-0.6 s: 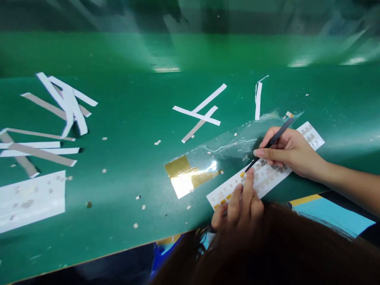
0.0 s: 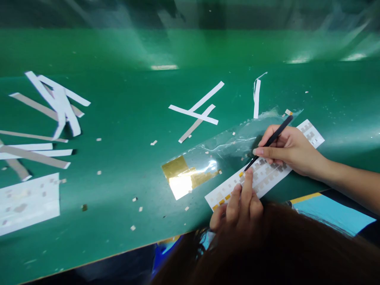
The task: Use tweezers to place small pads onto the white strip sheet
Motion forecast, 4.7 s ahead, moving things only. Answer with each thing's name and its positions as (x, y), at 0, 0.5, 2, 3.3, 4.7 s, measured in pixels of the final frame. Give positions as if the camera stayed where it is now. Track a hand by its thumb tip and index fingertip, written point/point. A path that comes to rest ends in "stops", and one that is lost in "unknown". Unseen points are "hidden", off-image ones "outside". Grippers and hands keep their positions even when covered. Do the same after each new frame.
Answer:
black tweezers: (269, 142) (269, 141) (277, 160) (277, 164) (288, 124)
left hand: (254, 198)/(255, 195) (253, 197)/(254, 196) (248, 222)/(256, 202) (247, 218)/(255, 205) (205, 208)/(178, 190)
right hand: (252, 157)/(263, 148) (252, 156)/(263, 148) (259, 169)/(272, 165) (258, 175)/(271, 171) (293, 122)/(283, 119)

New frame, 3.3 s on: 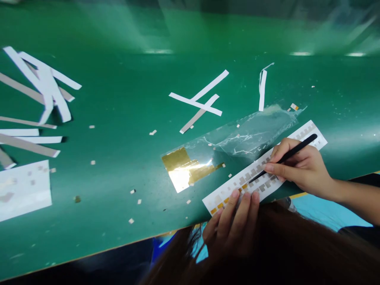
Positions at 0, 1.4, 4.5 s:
black tweezers: (284, 158) (294, 118) hidden
white strip sheet with rows of pads: (265, 173) (276, 185) (276, 185)
left hand: (249, 212)/(258, 199) (208, 202)/(181, 181) (135, 195)/(106, 177)
right hand: (264, 169)/(276, 165) (300, 116)/(289, 113) (268, 135)/(257, 131)

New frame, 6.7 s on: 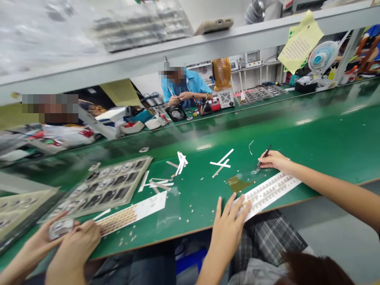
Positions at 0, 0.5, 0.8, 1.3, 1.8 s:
black tweezers: (263, 158) (269, 140) (269, 151) (260, 160) (255, 165)
white strip sheet with rows of pads: (268, 192) (255, 174) (273, 196) (262, 186) (260, 188)
left hand: (238, 220)/(251, 204) (221, 199)/(231, 183) (229, 213)/(245, 203) (253, 212)/(249, 198) (253, 213)/(250, 199)
right hand: (258, 159)/(260, 159) (264, 140)/(269, 140) (266, 149)/(270, 148) (255, 161)/(258, 159) (248, 168)/(252, 165)

